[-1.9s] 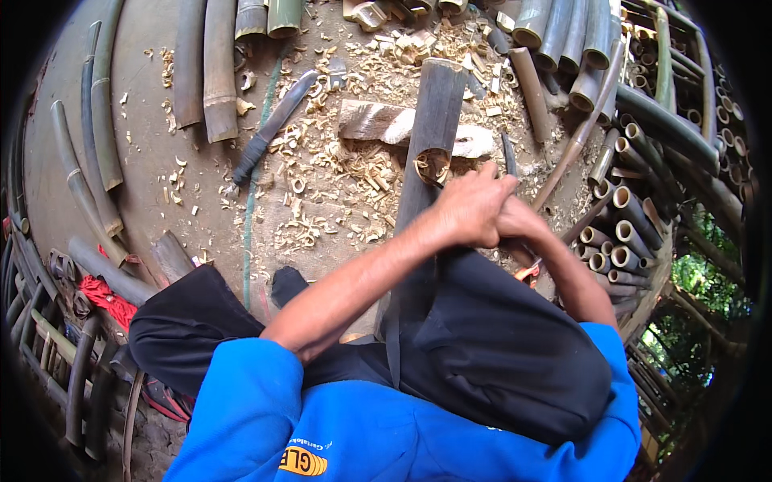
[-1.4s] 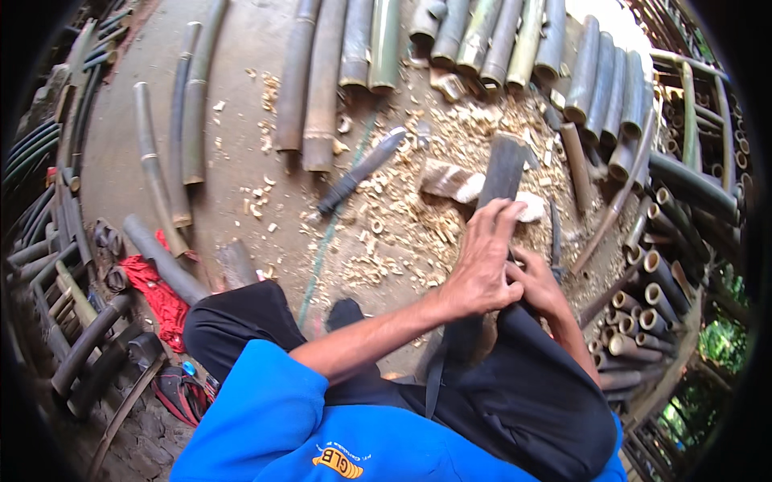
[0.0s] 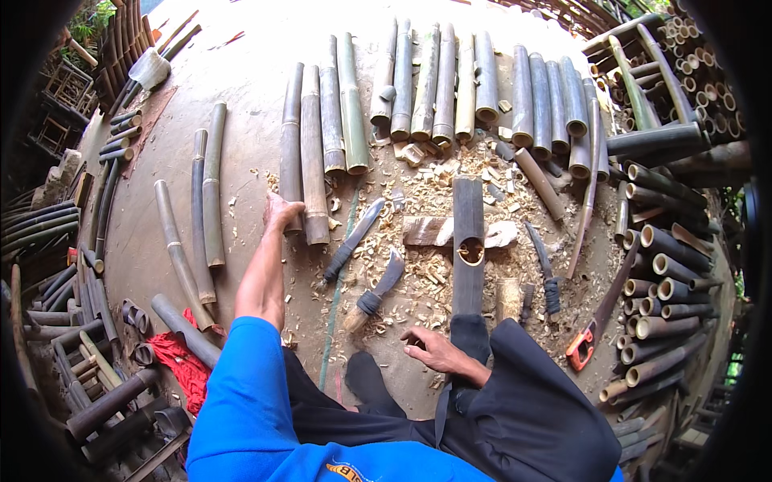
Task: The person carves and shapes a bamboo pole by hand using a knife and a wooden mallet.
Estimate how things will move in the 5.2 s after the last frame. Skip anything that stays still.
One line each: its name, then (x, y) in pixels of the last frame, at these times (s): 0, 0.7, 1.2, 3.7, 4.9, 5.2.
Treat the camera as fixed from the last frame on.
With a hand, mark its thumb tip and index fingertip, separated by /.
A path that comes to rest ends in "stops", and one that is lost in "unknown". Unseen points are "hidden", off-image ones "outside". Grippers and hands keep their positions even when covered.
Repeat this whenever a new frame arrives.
long brown bamboo pole: (291, 147) (420, 246) (524, 193) (316, 201) (615, 212) (582, 149)
left hand: (304, 207)/(282, 198) (391, 246)/(411, 189) (575, 187)/(532, 113) (322, 196)/(326, 183) (438, 236)/(430, 201) (496, 261)/(484, 204)
right hand: (408, 349)/(407, 340) (481, 323)/(468, 279) (449, 287)/(476, 241) unknown

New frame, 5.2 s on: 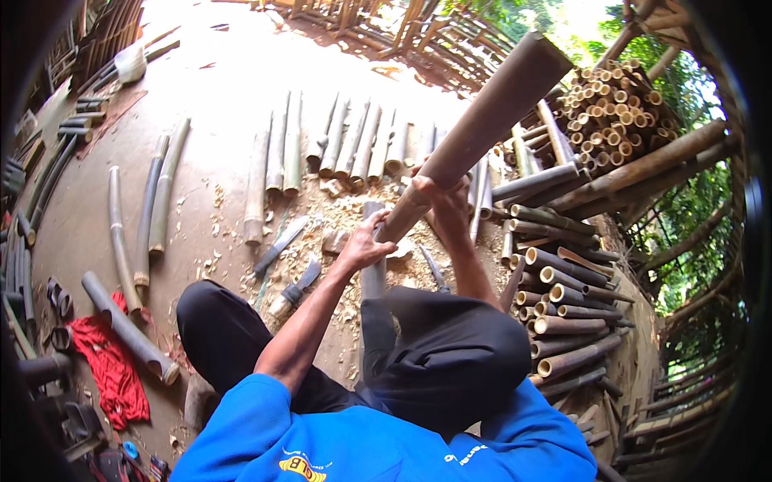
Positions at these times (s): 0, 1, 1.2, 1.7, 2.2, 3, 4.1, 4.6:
long brown bamboo pole: (452, 157) (221, 235) (218, 239) (230, 230) stops
broad carving knife with wrapped handle: (296, 289) (296, 289) (296, 289) (302, 287) (355, 255) (392, 281) (376, 232) (373, 284)
left hand: (396, 249)/(387, 211) (234, 274)/(217, 270) (243, 279)/(220, 266) (293, 314)/(285, 297) (326, 274)/(328, 264) (398, 315)/(373, 304) (347, 230)/(349, 226) (372, 317)/(358, 321)
right hand: (421, 181)/(424, 167) (438, 292)/(445, 294) (438, 292)/(443, 293) (336, 300)/(331, 302) (370, 270)/(354, 274) (386, 271)/(383, 286) (373, 248)/(359, 247) (375, 274)/(372, 290)

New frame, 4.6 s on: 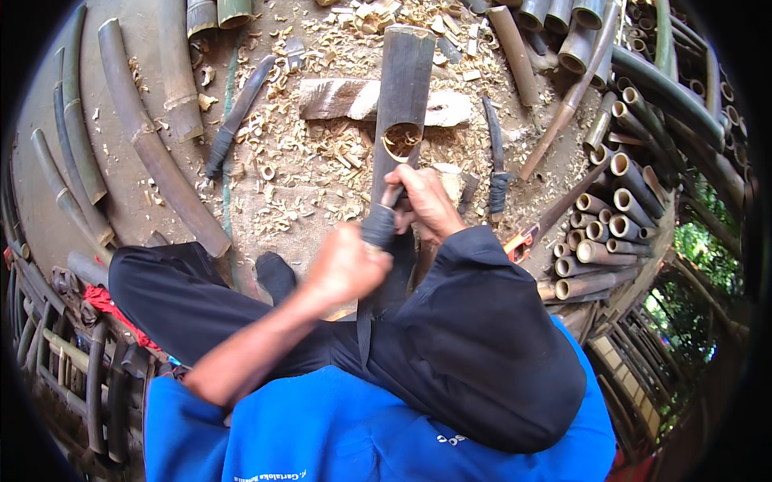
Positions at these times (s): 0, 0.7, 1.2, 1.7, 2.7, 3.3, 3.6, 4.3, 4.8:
broad carving knife with wrapped handle: (382, 219) (409, 225) (369, 142) (421, 161) hidden (392, 158) (421, 118) (471, 50) (523, 97)
left hand: (377, 258)/(359, 249) (417, 257)/(394, 239) (298, 127)/(302, 125) (343, 142)/(345, 142) (463, 117)/(454, 53) (430, 220)/(475, 187) (457, 210)/(493, 166) (386, 245)/(402, 210) (438, 229)/(434, 204)
right hand: (392, 171)/(386, 194) (409, 173)/(407, 202) (382, 126)/(356, 124) (394, 125)/(363, 123) (418, 95)/(415, 83) (411, 208)/(410, 175) (430, 210)/(419, 177) (466, 71)/(477, 58) (446, 226)/(454, 229)

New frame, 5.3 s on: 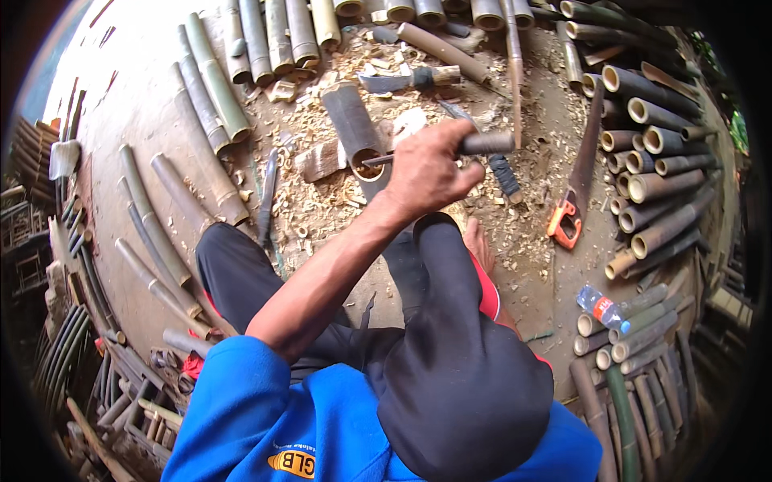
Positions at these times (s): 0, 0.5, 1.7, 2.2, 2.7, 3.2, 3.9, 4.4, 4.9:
chisel with dark wooden handle: (440, 149) (412, 173) (398, 120) (399, 142) (293, 175) (315, 180) (332, 169) (318, 184) (315, 176)
frayed wooden club mallet: (469, 196) (517, 199) (546, 137) (418, 122) (443, 163) (257, 195) (269, 195) (409, 140) (284, 212)
left hand: (460, 159)/(457, 144) (439, 176)/(433, 167) (439, 122)/(422, 124) (422, 150)/(415, 144) (256, 161)/(271, 158) (293, 156)/(290, 143) (309, 147)/(313, 144) (311, 167)/(316, 154) (318, 166)/(306, 159)
right hand: (443, 231)/(466, 213) (507, 229)/(520, 190) (523, 148)/(559, 101) (444, 150)/(456, 69) (456, 182)/(452, 104) (306, 179)/(245, 175) (331, 196)/(246, 173) (422, 177)/(381, 66) (342, 211)/(253, 197)

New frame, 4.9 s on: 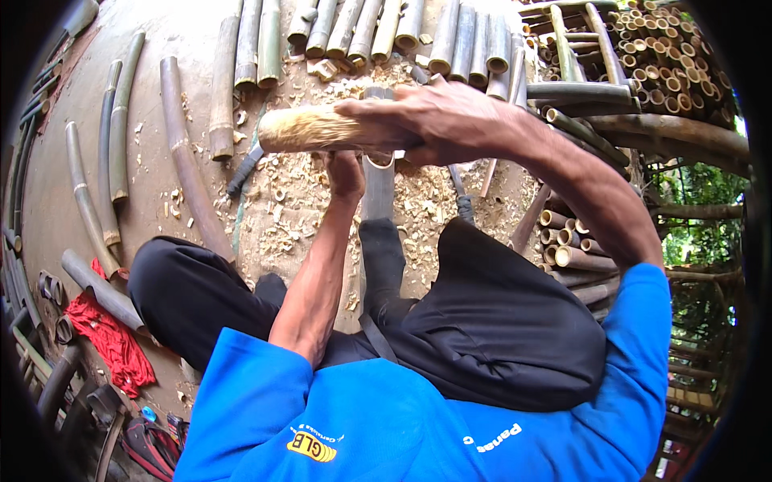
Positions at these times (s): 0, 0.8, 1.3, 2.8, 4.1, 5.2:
long brown bamboo pole: (185, 163) (185, 163) (185, 163) (368, 46) (459, 56) (510, 34)
chisel with dark wooden handle: (351, 142) (349, 132) (320, 144) (320, 236) stops
frayed wooden club mallet: (374, 130) (411, 106) (451, 111) hidden hidden hidden
left hand: (351, 139)/(345, 127) (371, 119)/(372, 118) (304, 114)/(308, 122) (404, 52)/(393, 22) (459, 119)/(450, 65) (612, 32)/outside
right hand: (413, 158)/(351, 105) (420, 140)/(390, 69) (438, 145)/(446, 83) (363, 169)/(365, 132) (409, 248)/(427, 222) unknown

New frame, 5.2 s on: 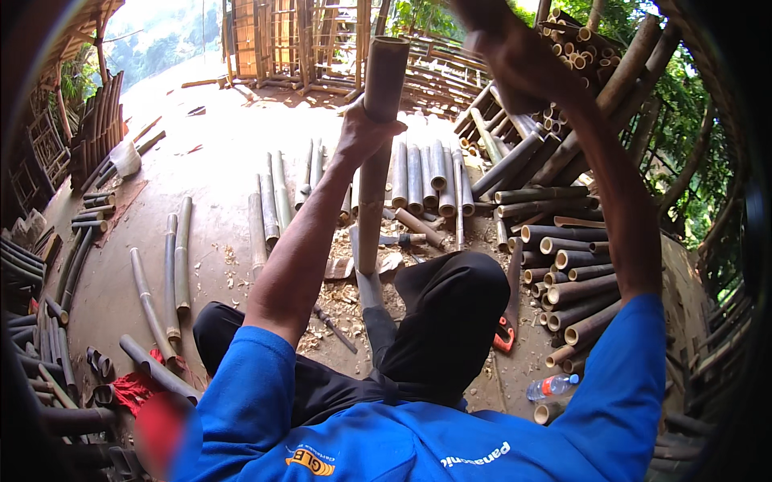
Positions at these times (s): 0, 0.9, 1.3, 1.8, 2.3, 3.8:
long brown bamboo pole: (376, 163) (374, 174) (372, 183) (373, 188) (380, 171) (344, 194)
frayed wooden club mallet: (497, 36) hidden hidden hidden hidden (382, 287)
left hand: (401, 127)/(386, 114) (401, 118)/(385, 112) (403, 127)/(385, 120) (404, 128)/(383, 121) (409, 125)/(387, 121) (352, 217)/(349, 196)
right hand: (466, 44)/(476, 9) (449, 63)/(461, 28) (452, 61)/(469, 30) (443, 78)/(467, 48) (451, 67)/(467, 37) (357, 219)/(378, 181)

